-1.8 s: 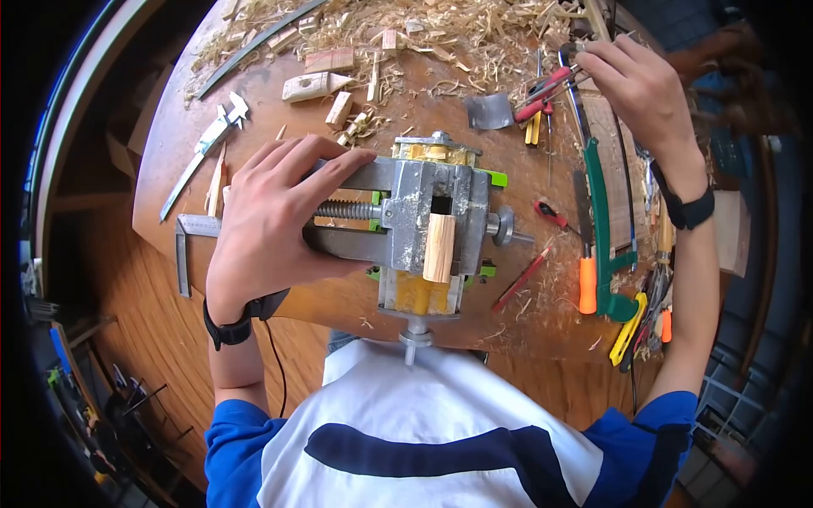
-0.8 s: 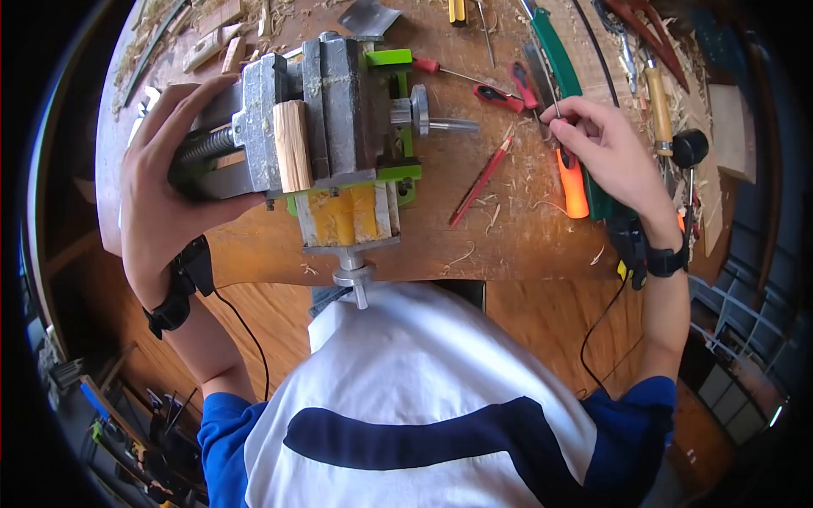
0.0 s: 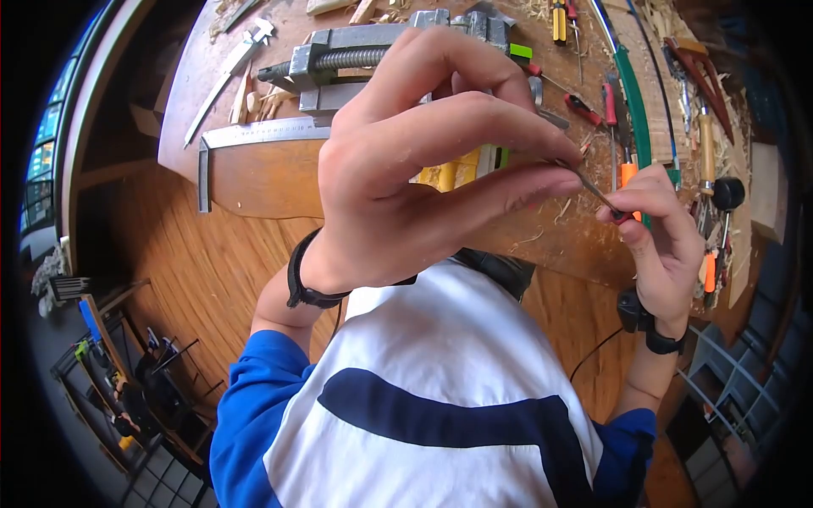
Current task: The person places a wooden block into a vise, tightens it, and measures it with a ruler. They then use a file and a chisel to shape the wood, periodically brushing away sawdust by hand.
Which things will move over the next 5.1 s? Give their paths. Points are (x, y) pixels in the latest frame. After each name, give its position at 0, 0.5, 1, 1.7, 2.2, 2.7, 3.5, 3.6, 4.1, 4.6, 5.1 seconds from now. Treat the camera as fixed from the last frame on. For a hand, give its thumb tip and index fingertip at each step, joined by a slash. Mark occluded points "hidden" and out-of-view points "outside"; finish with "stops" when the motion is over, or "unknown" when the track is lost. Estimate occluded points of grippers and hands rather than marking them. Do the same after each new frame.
red-handled needle file: (594, 190) (585, 217) (594, 262) (593, 267) (592, 205) (618, 188) (541, 148) (531, 129) (527, 114) stops
grey metal vise: (426, 70) (426, 70) (426, 70) (426, 70) (426, 70) (438, 90) (465, 96) (462, 93) stops
left hand: (538, 191)/(547, 139) (537, 248)/(553, 193) (550, 283)/(585, 246) (549, 279)/(583, 250) (354, 40)/outside (379, 113)/(379, 23) (442, 132)/(413, 33) (455, 134)/(429, 29) (463, 128)/(475, 38) (463, 128)/(495, 49) (466, 128)/(510, 66)
right hand: (613, 228)/(609, 200) (600, 233)/(604, 208) (580, 213)/(570, 200) (576, 207)/(565, 197) (590, 231)/(591, 216) (615, 218)/(623, 188) (548, 207)/(537, 128) (545, 201)/(530, 120) (535, 202)/(529, 125) (537, 200)/(532, 131) (537, 200)/(531, 132)

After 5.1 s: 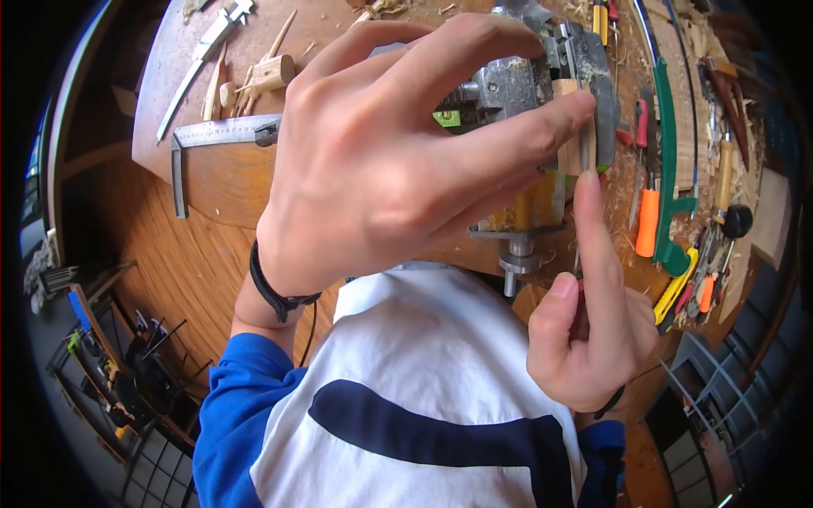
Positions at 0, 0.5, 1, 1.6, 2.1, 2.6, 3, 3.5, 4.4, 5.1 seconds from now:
left hand: (501, 166)/(583, 104) (493, 175)/(560, 106) (508, 163)/(588, 114) (488, 147)/(565, 105) (499, 181)/(573, 115) (506, 176)/(568, 102) (500, 180)/(566, 111) (500, 175)/(573, 109) (491, 162)/(577, 105) (492, 170)/(574, 109)

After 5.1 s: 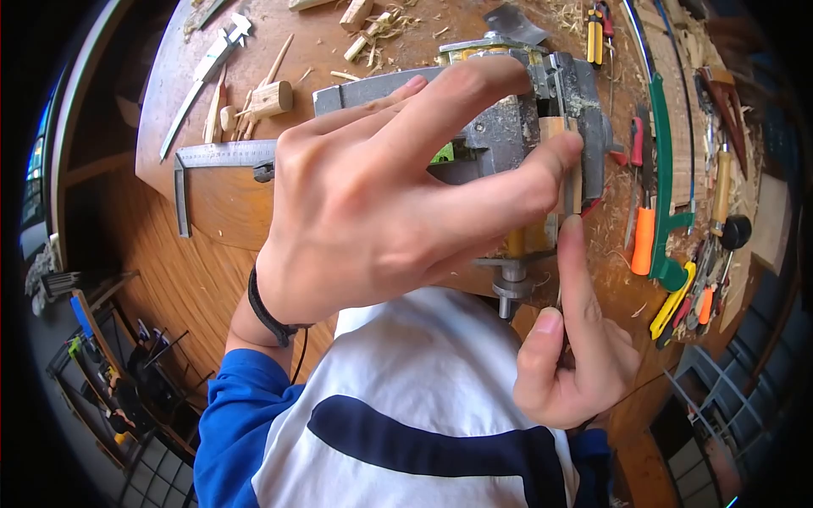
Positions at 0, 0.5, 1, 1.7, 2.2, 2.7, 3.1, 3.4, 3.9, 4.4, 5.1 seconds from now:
right hand: (555, 313)/(565, 232) (552, 307)/(563, 228) (552, 308)/(564, 219) (550, 313)/(564, 225) (552, 315)/(566, 222) (551, 310)/(563, 216) (552, 309)/(565, 214) (553, 310)/(565, 214) (556, 308)/(561, 215) (558, 308)/(561, 212) (554, 312)/(564, 219)

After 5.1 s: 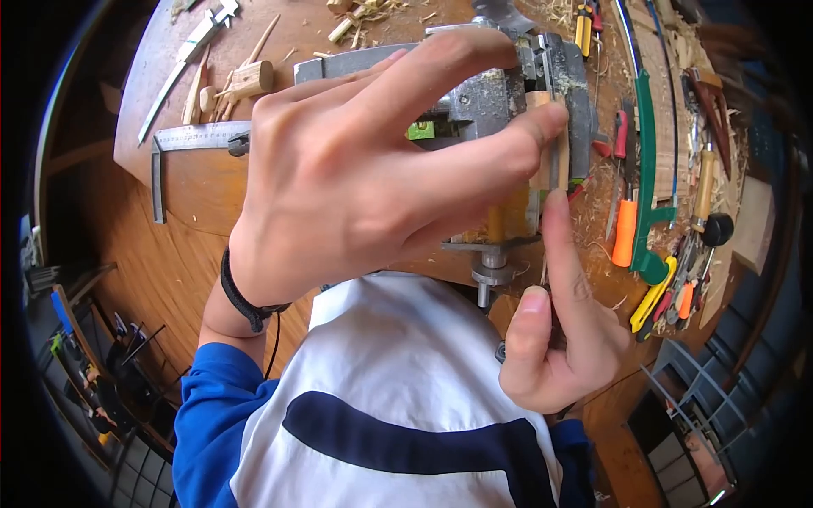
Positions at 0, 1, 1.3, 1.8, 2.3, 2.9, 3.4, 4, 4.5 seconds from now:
red-handled needle file: (555, 184) (555, 171) (554, 184) (554, 189) (556, 164) (554, 190) (555, 169) (556, 162) (553, 193)
left hand: (460, 184)/(539, 120) (462, 184)/(535, 120) (462, 186)/(542, 127) (456, 184)/(538, 134) (460, 184)/(539, 116) (456, 182)/(538, 130) (456, 180)/(531, 120) (451, 144)/(528, 96) (458, 191)/(527, 133)

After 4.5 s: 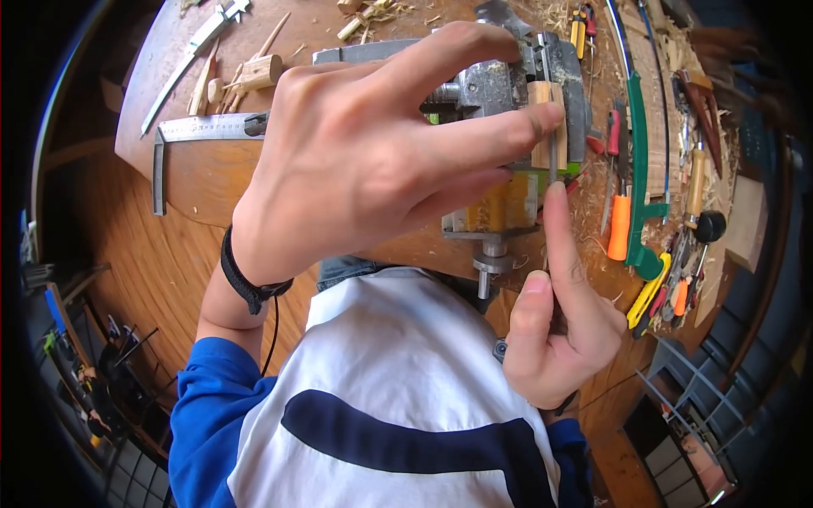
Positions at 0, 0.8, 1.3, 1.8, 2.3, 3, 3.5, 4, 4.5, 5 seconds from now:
red-handled needle file: (554, 173) (554, 178) (555, 147) (555, 166) (553, 173) (554, 162) (554, 159) (553, 175) (554, 151) (554, 179)
left hand: (465, 174)/(530, 117) (464, 173)/(533, 119) (497, 158)/(579, 110) (471, 144)/(537, 106) (497, 171)/(575, 124) (482, 158)/(551, 109) (476, 147)/(540, 100) (487, 165)/(554, 104) (508, 165)/(578, 108) (516, 164)/(595, 109)
right hand: (536, 281)/(555, 188) (534, 290)/(548, 199) (547, 258)/(550, 165) (541, 279)/(556, 182) (537, 281)/(556, 187) (541, 276)/(550, 181) (540, 275)/(552, 177) (530, 290)/(546, 198) (549, 260)/(553, 166) (532, 296)/(544, 202)

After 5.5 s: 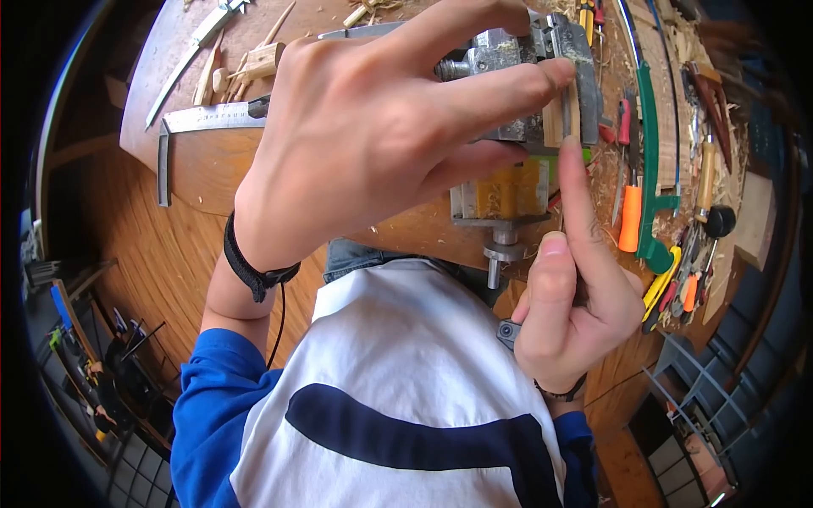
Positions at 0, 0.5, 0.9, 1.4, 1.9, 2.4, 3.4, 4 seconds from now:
red-handled needle file: (567, 132) (567, 155) (567, 132) (568, 159) (567, 135) (569, 136) (568, 128) (569, 163)
left hand: (518, 144)/(595, 85) (513, 138)/(589, 78) (511, 142)/(586, 83) (496, 139)/(565, 81) (490, 143)/(559, 84) (494, 138)/(560, 81) (483, 135)/(546, 80) (473, 127)/(533, 71)
right hand: (565, 246)/(561, 155) (566, 267)/(560, 173) (566, 246)/(564, 153) (563, 269)/(560, 182) (564, 251)/(560, 158) (566, 253)/(557, 162) (567, 248)/(557, 152) (565, 281)/(554, 194)

